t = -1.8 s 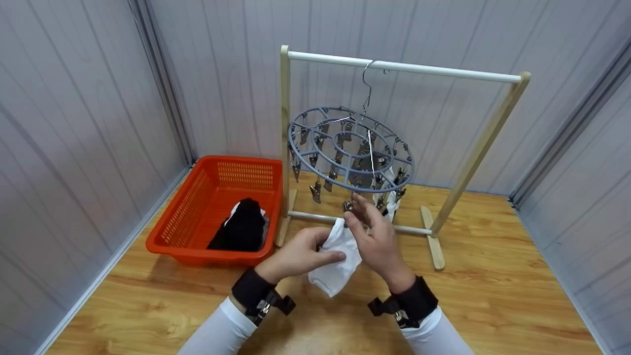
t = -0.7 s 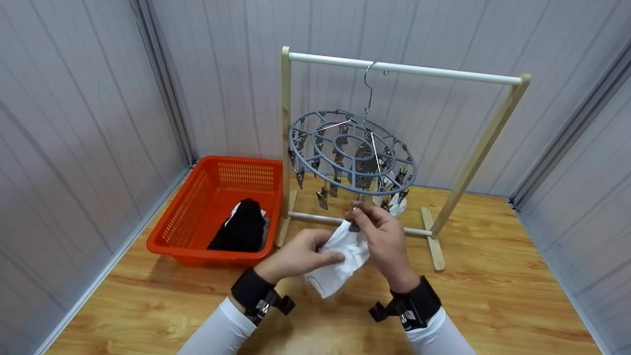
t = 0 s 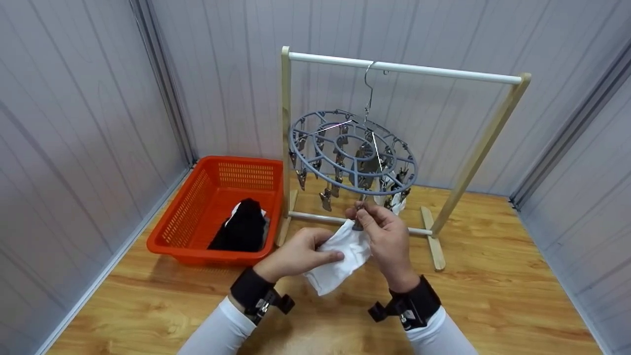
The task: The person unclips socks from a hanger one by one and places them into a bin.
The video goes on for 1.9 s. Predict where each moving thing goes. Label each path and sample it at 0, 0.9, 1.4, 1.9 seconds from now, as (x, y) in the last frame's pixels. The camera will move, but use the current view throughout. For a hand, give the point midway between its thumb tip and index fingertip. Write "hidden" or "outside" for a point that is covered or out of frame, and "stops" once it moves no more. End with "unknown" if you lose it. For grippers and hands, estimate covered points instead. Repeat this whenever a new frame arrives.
white sock: (340, 261) (330, 264) (324, 260) (313, 250)
left hand: (339, 252) (332, 253) (326, 247) (317, 236)
right hand: (354, 206) (357, 204) (354, 205) (369, 201)

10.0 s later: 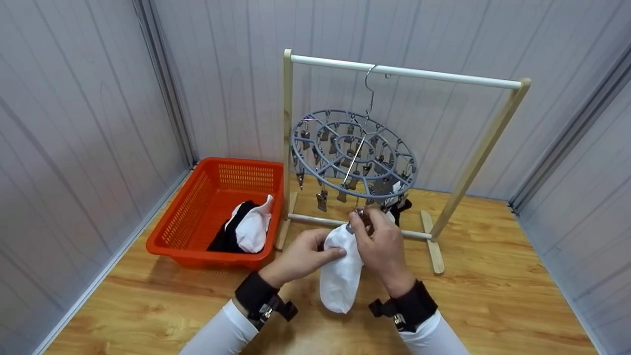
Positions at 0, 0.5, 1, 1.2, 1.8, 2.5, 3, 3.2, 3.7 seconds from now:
white sock: (340, 268) (342, 269) (340, 269) (340, 268) (339, 270) (329, 263) (324, 256) (319, 252) (300, 238)
left hand: (342, 247) (344, 248) (343, 248) (342, 247) (342, 247) (332, 238) (324, 231) (320, 227) (298, 212)
right hand: (350, 214) (352, 211) (351, 212) (350, 212) (350, 212) (351, 212) (354, 209) (358, 208) (370, 199)

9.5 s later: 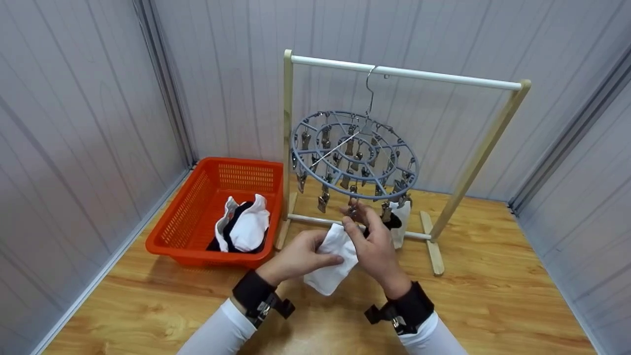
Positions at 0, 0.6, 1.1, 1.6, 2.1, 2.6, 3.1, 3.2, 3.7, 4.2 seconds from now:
white sock: (332, 259) (333, 258) (333, 259) (333, 259) (333, 259) (327, 263) (326, 261) (325, 260) (317, 252) (297, 239)
left hand: (340, 251) (338, 247) (338, 248) (337, 249) (337, 250) (330, 252) (329, 250) (329, 249) (317, 242) (304, 218)
right hand: (346, 207) (348, 207) (346, 211) (346, 212) (348, 212) (348, 212) (352, 210) (356, 208) (380, 198) (374, 196)

